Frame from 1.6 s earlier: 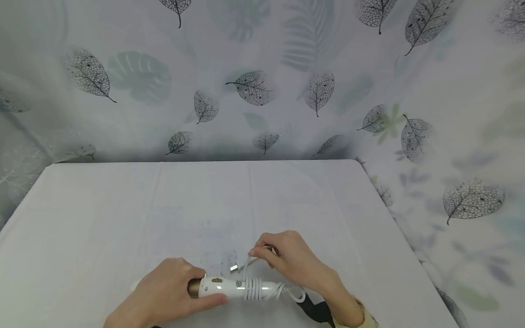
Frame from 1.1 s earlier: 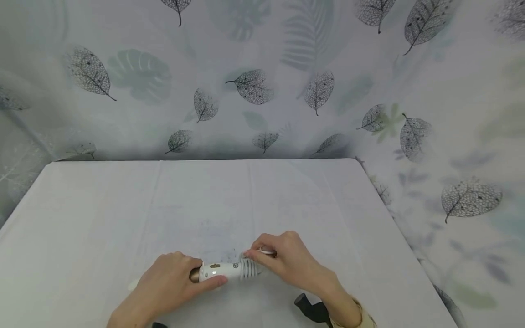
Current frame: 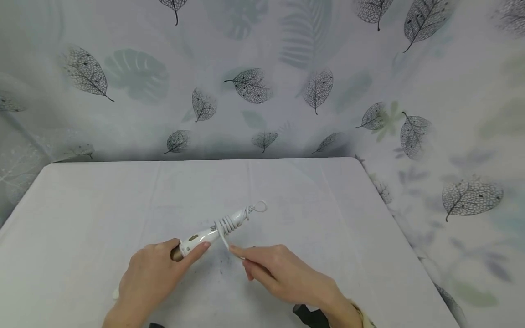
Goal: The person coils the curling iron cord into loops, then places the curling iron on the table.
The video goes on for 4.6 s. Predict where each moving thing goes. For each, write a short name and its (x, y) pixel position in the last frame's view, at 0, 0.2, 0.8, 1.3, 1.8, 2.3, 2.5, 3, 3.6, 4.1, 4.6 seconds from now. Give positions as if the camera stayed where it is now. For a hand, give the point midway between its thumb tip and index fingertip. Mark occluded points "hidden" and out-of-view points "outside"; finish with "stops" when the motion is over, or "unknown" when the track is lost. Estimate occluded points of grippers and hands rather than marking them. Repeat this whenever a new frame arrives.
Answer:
white curling iron with cord: (194, 243) (193, 242) (193, 246) (196, 251) (195, 253) (195, 254) (202, 264) (205, 285) (214, 294) (214, 287) (204, 263)
left hand: (193, 259) (191, 258) (195, 258) (199, 261) (198, 264) (199, 265) (208, 274) (209, 298) (211, 308) (208, 302) (200, 279)
right hand: (239, 258) (242, 261) (250, 257) (253, 257) (261, 260) (265, 254) (261, 254) (258, 252) (253, 254) (247, 268) (243, 267)

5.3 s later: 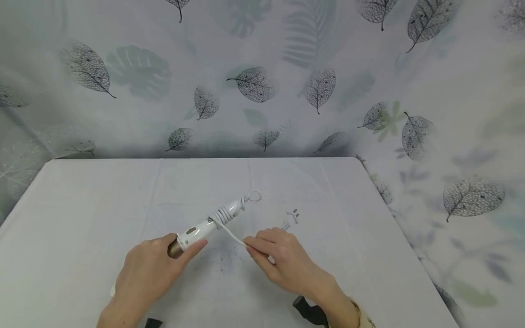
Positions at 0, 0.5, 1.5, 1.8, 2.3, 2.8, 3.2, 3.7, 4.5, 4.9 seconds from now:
white curling iron with cord: (193, 236) (192, 234) (207, 253) (211, 271) (208, 289) (213, 273) (208, 258) (203, 247) (211, 283) (214, 283)
left hand: (190, 254) (189, 252) (215, 261) (220, 281) (210, 302) (212, 288) (205, 273) (207, 260) (219, 293) (215, 294)
right hand: (246, 250) (249, 252) (259, 250) (256, 248) (260, 246) (252, 260) (245, 262) (238, 266) (248, 277) (250, 271)

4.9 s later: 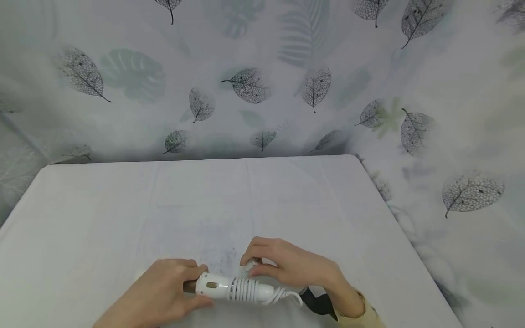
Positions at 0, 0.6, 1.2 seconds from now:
white curling iron with cord: (211, 286) (217, 272) (221, 278)
left hand: (213, 297) (213, 282) (214, 285)

